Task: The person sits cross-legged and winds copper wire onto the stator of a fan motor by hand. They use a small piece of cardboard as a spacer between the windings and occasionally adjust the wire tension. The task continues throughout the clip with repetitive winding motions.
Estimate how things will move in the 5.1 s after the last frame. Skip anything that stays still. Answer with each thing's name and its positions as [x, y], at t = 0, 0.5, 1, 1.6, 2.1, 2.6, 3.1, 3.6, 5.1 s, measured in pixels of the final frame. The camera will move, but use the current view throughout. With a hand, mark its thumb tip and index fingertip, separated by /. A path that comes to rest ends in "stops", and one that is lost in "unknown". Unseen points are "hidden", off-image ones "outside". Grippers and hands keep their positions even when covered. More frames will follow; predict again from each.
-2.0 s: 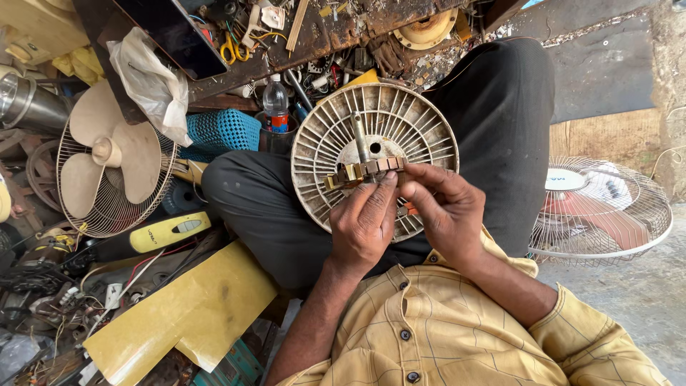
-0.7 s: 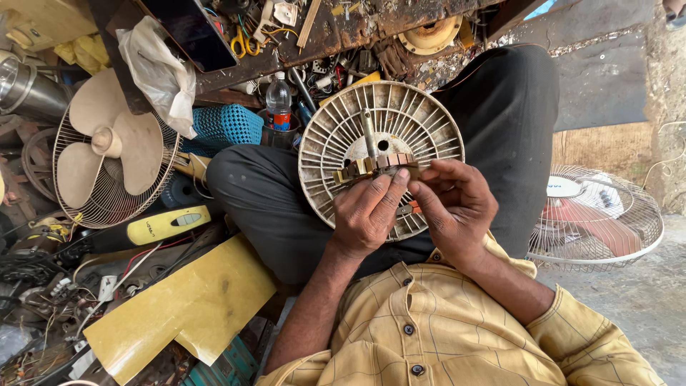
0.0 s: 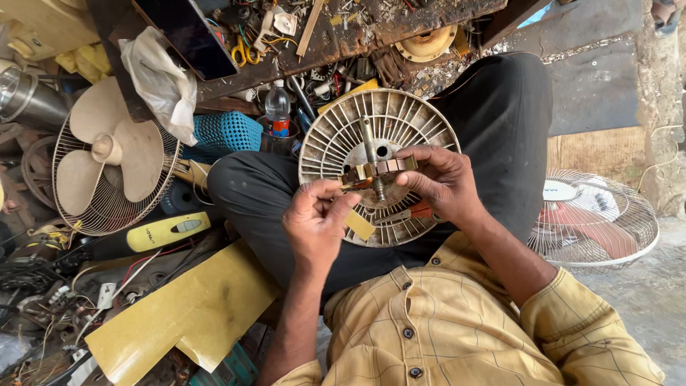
metal fan motor stator with shaft: [375, 172] [373, 180] [363, 177] [372, 172] [364, 191] [366, 177] [332, 197] stops
small yellow insulation paper strip: [359, 224] [346, 210] [378, 178] [419, 137] [403, 208] [417, 174] [377, 217] [375, 197] [329, 180]
orange-handled scissors: [416, 211] [416, 211] [416, 211] [416, 211] [416, 211] [416, 211] [416, 211] [416, 211] [387, 231]
left hand: [357, 194]/[342, 184] [340, 216]/[337, 205] [376, 221]/[389, 217] [388, 183]/[353, 130] [372, 217]/[367, 190] [388, 194]/[365, 142] [375, 221]/[369, 210] [360, 210]/[345, 189] [340, 203]/[339, 194]
right hand: [402, 178]/[398, 157] [390, 180]/[392, 156] [395, 222]/[394, 195] [419, 147]/[411, 118] [401, 211]/[400, 191] [403, 191]/[406, 167] [386, 227]/[387, 212] [397, 198]/[397, 189] [397, 266]/[371, 217]

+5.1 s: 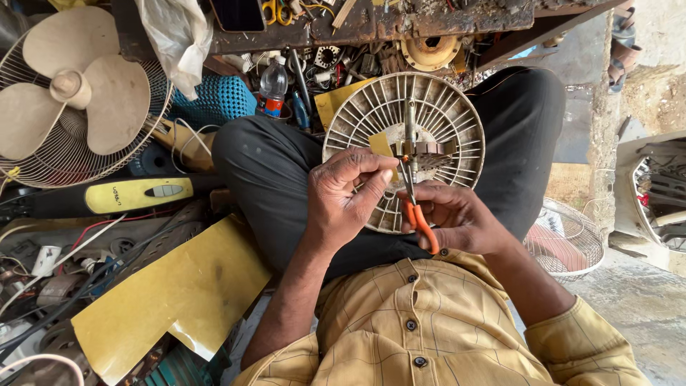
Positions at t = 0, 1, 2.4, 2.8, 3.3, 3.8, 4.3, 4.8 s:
small yellow insulation paper strip: [382, 148] [393, 152] [409, 163] [413, 164] [417, 172] [416, 183] [386, 168] [400, 174]
orange-handled scissors: [415, 212] [410, 214] [423, 213] [426, 212] [425, 214] [429, 209] [437, 187] [444, 190]
left hand: [388, 173]/[392, 163] [398, 175]/[398, 154] [408, 178]/[411, 153] [413, 178]/[415, 154] [418, 187]/[422, 162] [415, 198]/[419, 173] [372, 176]/[367, 148] [381, 166]/[378, 155]
right hand: [426, 245]/[405, 195] [414, 238]/[399, 194] [431, 242]/[417, 192] [431, 239]/[424, 188] [432, 233]/[418, 189] [431, 223]/[419, 182] [439, 198]/[428, 166] [416, 186]/[413, 172]

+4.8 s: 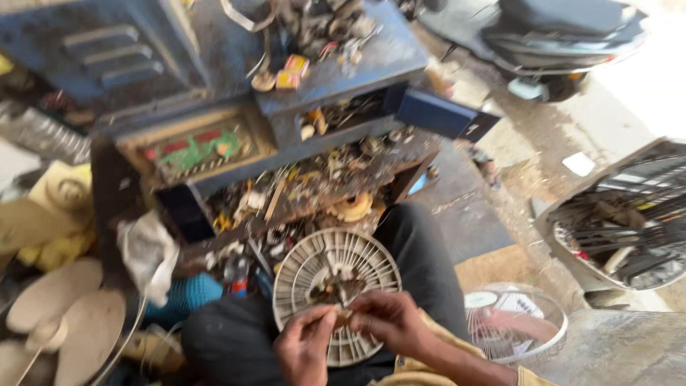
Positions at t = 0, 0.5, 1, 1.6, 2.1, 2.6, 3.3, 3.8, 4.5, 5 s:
metal fan motor stator with shaft: [338, 286] [338, 286] [326, 289] [323, 288] [330, 287] [344, 285] [349, 282] [341, 283] [331, 283] [340, 284]
small yellow insulation paper strip: [343, 315] [346, 299] [340, 292] hidden hidden hidden hidden hidden hidden hidden
left hand: [327, 315]/[323, 306] [344, 307]/[330, 300] [342, 304]/[330, 292] [339, 293]/[312, 279] [327, 284]/[331, 269] [334, 289]/[330, 291] [332, 294]/[328, 295] [331, 289]/[332, 260] [339, 296]/[333, 287] [336, 295]/[339, 280]
right hand: [358, 321]/[352, 310] [357, 305]/[356, 293] [349, 300]/[349, 286] [340, 293]/[339, 270] [339, 301]/[333, 257] [343, 305]/[333, 260] [342, 306]/[338, 268] [343, 301]/[338, 263] [344, 295]/[340, 282] [362, 293]/[363, 277]

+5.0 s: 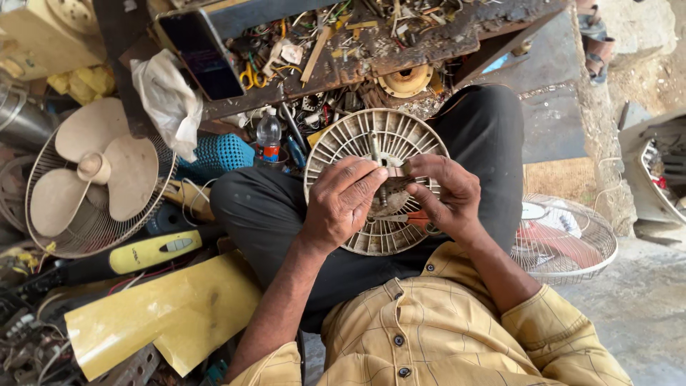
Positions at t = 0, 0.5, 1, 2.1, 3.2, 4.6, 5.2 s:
metal fan motor stator with shaft: [386, 178] [405, 181] [408, 181] [409, 192] [386, 181] [379, 175] [381, 174]
left hand: [376, 185]/[384, 170] [399, 177]/[412, 162] [406, 178]/[423, 165] [403, 179]/[393, 185] [380, 189]/[376, 179] [371, 199]/[365, 185] [368, 190]/[346, 164]
right hand: [406, 187]/[412, 170] [397, 189]/[403, 154] [400, 192]/[414, 147] [394, 193]/[396, 154] [406, 191]/[411, 170] [382, 148]/[360, 143] [385, 145]/[378, 146]

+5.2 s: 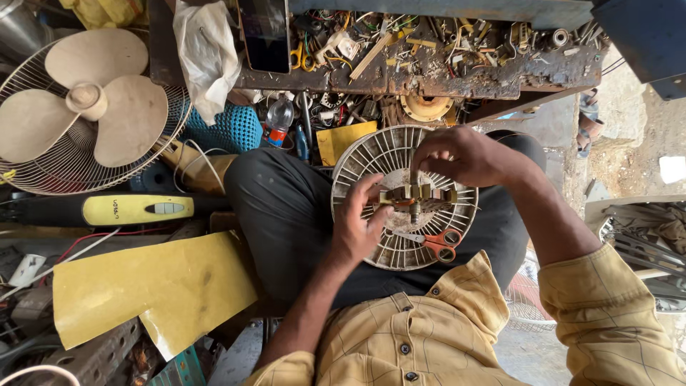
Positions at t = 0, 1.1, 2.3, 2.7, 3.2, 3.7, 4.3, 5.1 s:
metal fan motor stator with shaft: [416, 195] [431, 198] [423, 198] stops
thin copper wire: [405, 200] [432, 204] [445, 154] [433, 202] [449, 158] [435, 203] [450, 177] [421, 198]
left hand: [395, 206]/[382, 176] [413, 205]/[421, 196] [436, 167]/[426, 170] [433, 157]/[423, 157] [424, 164]/[409, 168] [433, 179]/[436, 174] [438, 179]/[424, 173] [416, 220]/[412, 215]
right hand: [424, 167]/[415, 166] [437, 172]/[422, 155] [457, 147]/[461, 143] [438, 277]/[443, 272] [482, 150]/[485, 163] [445, 281]/[435, 273] [469, 183]/[461, 176] [424, 175]/[421, 168]

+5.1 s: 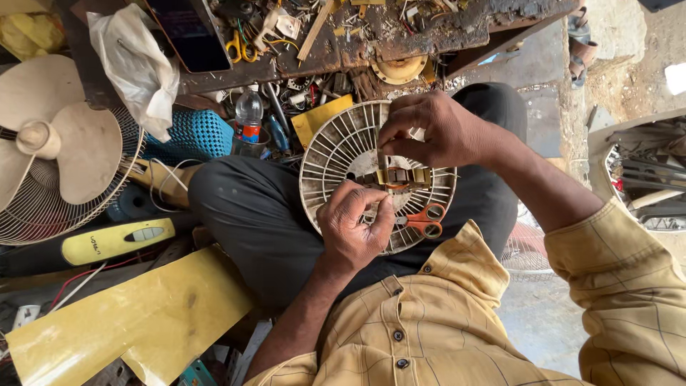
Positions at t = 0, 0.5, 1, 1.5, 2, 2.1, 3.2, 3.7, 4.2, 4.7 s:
thin copper wire: [388, 177] [424, 123] [421, 159] [404, 152] [408, 205] [398, 192] [408, 172] [390, 200] [391, 162] [407, 170]
left hand: [388, 200]/[382, 197] [383, 195]/[376, 172] [383, 192]/[388, 180] [401, 156]/[395, 153] [408, 202]/[411, 194] [404, 219]/[400, 212] [410, 152]/[399, 146] [396, 210]/[391, 187] [383, 197]/[372, 196] [397, 151]/[388, 149]
right hand: [387, 152]/[382, 145] [455, 58]/[461, 45] [461, 147]/[450, 132] [411, 147]/[404, 145] [414, 222]/[415, 220] [401, 188]/[422, 194] [436, 195]/[428, 192] [407, 203]/[393, 200] [399, 141]/[396, 134] [423, 199]/[431, 196]

